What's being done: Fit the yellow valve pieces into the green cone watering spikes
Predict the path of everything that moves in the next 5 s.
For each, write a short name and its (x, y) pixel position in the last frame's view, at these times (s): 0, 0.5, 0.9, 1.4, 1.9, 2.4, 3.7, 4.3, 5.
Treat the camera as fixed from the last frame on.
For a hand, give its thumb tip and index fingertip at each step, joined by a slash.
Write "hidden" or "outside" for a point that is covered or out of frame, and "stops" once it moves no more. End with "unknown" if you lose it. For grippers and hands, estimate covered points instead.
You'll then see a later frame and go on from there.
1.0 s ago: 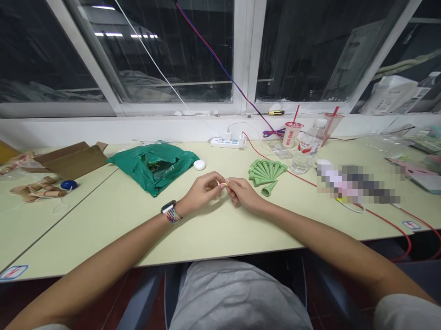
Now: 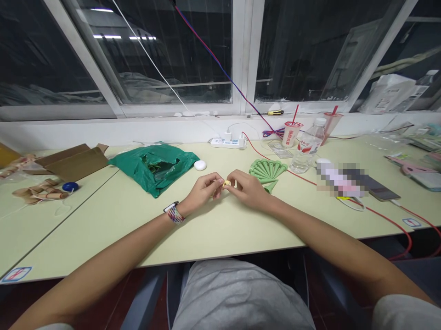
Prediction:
yellow valve stem: (225, 183) (223, 183) (222, 182) (221, 180) (192, 185) (171, 200) stops
yellow valve sleeve: (228, 183) (227, 183) (227, 182) (228, 181) (263, 187) (302, 198) stops
left hand: (226, 180)/(222, 190) (221, 176)/(218, 195) (221, 176)/(214, 192) (220, 173)/(212, 188) (189, 185)/(188, 187) (167, 201)/(165, 204) (227, 193)/(227, 195) (232, 192)/(229, 196) (230, 188)/(228, 193)
right hand: (226, 186)/(229, 186) (226, 185)/(228, 186) (227, 184)/(228, 184) (228, 184)/(229, 184) (263, 188)/(262, 189) (302, 200)/(301, 199) (233, 191)/(233, 192) (228, 192)/(232, 197) (233, 188)/(234, 193)

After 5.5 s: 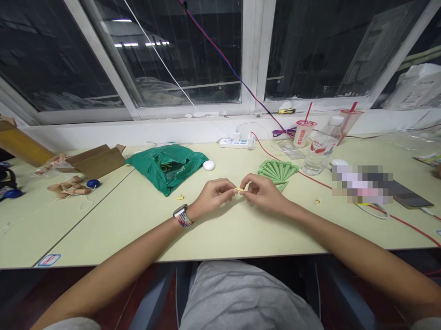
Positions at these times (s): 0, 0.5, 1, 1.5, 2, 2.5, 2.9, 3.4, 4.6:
yellow valve stem: (237, 190) (235, 190) (236, 191) (228, 188) (186, 196) (179, 197) hidden hidden hidden
yellow valve sleeve: (241, 190) (239, 190) (240, 191) (261, 191) (313, 192) (314, 193) (315, 195) stops
left hand: (240, 191)/(237, 195) (238, 190)/(236, 194) (239, 192)/(236, 196) (228, 178)/(218, 196) (182, 196)/(183, 198) (174, 193)/(177, 194) (192, 196)/(194, 192) (211, 188)/(213, 188) (242, 185)/(244, 185)
right hand: (238, 194)/(242, 190) (239, 189)/(241, 195) (240, 194)/(242, 192) (263, 193)/(261, 193) (314, 194)/(311, 191) (315, 195)/(312, 193) (314, 192)/(311, 192) (359, 169)/(354, 171) (241, 183)/(246, 192)

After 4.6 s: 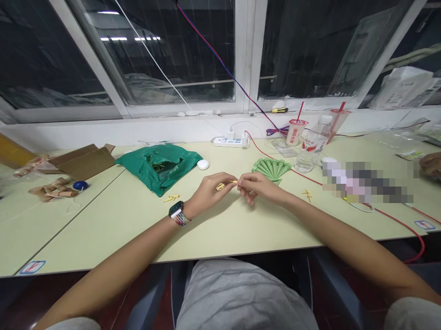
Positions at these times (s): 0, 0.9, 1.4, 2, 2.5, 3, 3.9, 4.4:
yellow valve stem: (232, 182) (237, 197) (236, 191) (236, 190) (236, 190) (233, 190) (233, 186) (203, 179)
yellow valve sleeve: (236, 182) (240, 197) (239, 192) (238, 190) (239, 189) (238, 190) (239, 187) (279, 175)
left hand: (236, 184)/(238, 184) (240, 197)/(238, 203) (238, 190)/(234, 198) (237, 189)/(235, 197) (237, 186)/(228, 199) (233, 181)/(222, 201) (232, 183)/(223, 196) (200, 181)/(200, 182)
right hand: (235, 182)/(240, 191) (238, 202)/(248, 213) (240, 194)/(246, 200) (237, 193)/(242, 202) (237, 194)/(240, 194) (236, 194)/(240, 194) (239, 191)/(241, 190) (280, 177)/(277, 176)

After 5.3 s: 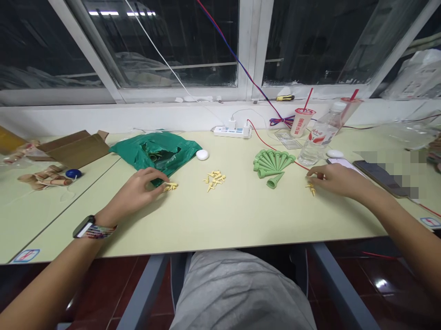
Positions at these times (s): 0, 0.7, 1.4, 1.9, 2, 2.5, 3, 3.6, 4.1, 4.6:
yellow valve stem: hidden hidden (224, 174) (232, 180) (232, 180) (236, 187) (236, 184) stops
yellow valve sleeve: hidden hidden (228, 174) (236, 181) (237, 180) (239, 188) (239, 184) stops
left hand: (168, 184)/(168, 183) (221, 177)/(221, 178) (226, 178)/(232, 176) (239, 183)/(235, 182) (238, 183)/(235, 181) (238, 188)/(236, 191) (238, 185)/(235, 186) (237, 184)/(236, 185) (235, 182)/(234, 184) (234, 179)/(221, 192)
right hand: (310, 179)/(309, 179) (284, 168)/(281, 171) (246, 171)/(245, 175) (237, 182)/(239, 187) (235, 182)/(239, 187) (238, 189)/(248, 200) (239, 186)/(244, 189) (240, 187)/(238, 185) stops

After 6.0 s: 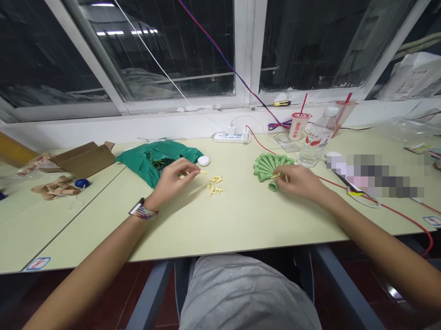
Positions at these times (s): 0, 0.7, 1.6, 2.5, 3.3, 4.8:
yellow valve stem: (203, 172) (179, 186) hidden hidden hidden hidden
yellow valve sleeve: (275, 176) (307, 182) hidden hidden hidden hidden
yellow valve stem: hidden hidden (192, 175) (223, 154) (256, 194) (254, 193)
yellow valve sleeve: hidden hidden (196, 174) (228, 154) (261, 192) (259, 193)
left hand: (199, 171)/(199, 173) (180, 183)/(179, 184) (199, 176)/(197, 175) (225, 153)/(228, 153) (261, 200)/(258, 199) (252, 196)/(251, 199)
right hand: (278, 178)/(274, 177) (311, 183)/(307, 181) (306, 170)/(301, 171) (246, 164)/(242, 161) (257, 199)/(260, 199) (255, 198)/(260, 201)

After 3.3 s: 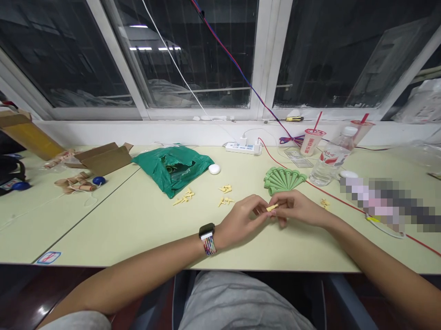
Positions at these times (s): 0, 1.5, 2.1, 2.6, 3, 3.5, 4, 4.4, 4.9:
yellow valve stem: (269, 209) (266, 207) (263, 208) (261, 206) (262, 205) (263, 202) (260, 199) (259, 199) (255, 198)
yellow valve sleeve: (274, 207) (272, 207) (267, 209) (266, 207) (264, 205) (268, 201) (265, 199) (264, 200) (270, 201)
left hand: (275, 216)/(271, 214) (265, 210)/(263, 213) (267, 209)/(260, 213) (266, 211)/(260, 208) (264, 207)/(260, 213) (268, 204)/(261, 201) (262, 194)/(257, 193) (259, 192)/(253, 208) (253, 190)/(244, 207)
right hand: (270, 214)/(272, 214) (267, 213)/(272, 216) (265, 212)/(268, 217) (264, 210)/(265, 213) (265, 209)/(262, 209) (264, 206)/(259, 207) (264, 200)/(266, 198) (263, 203)/(264, 201) (269, 203)/(267, 204)

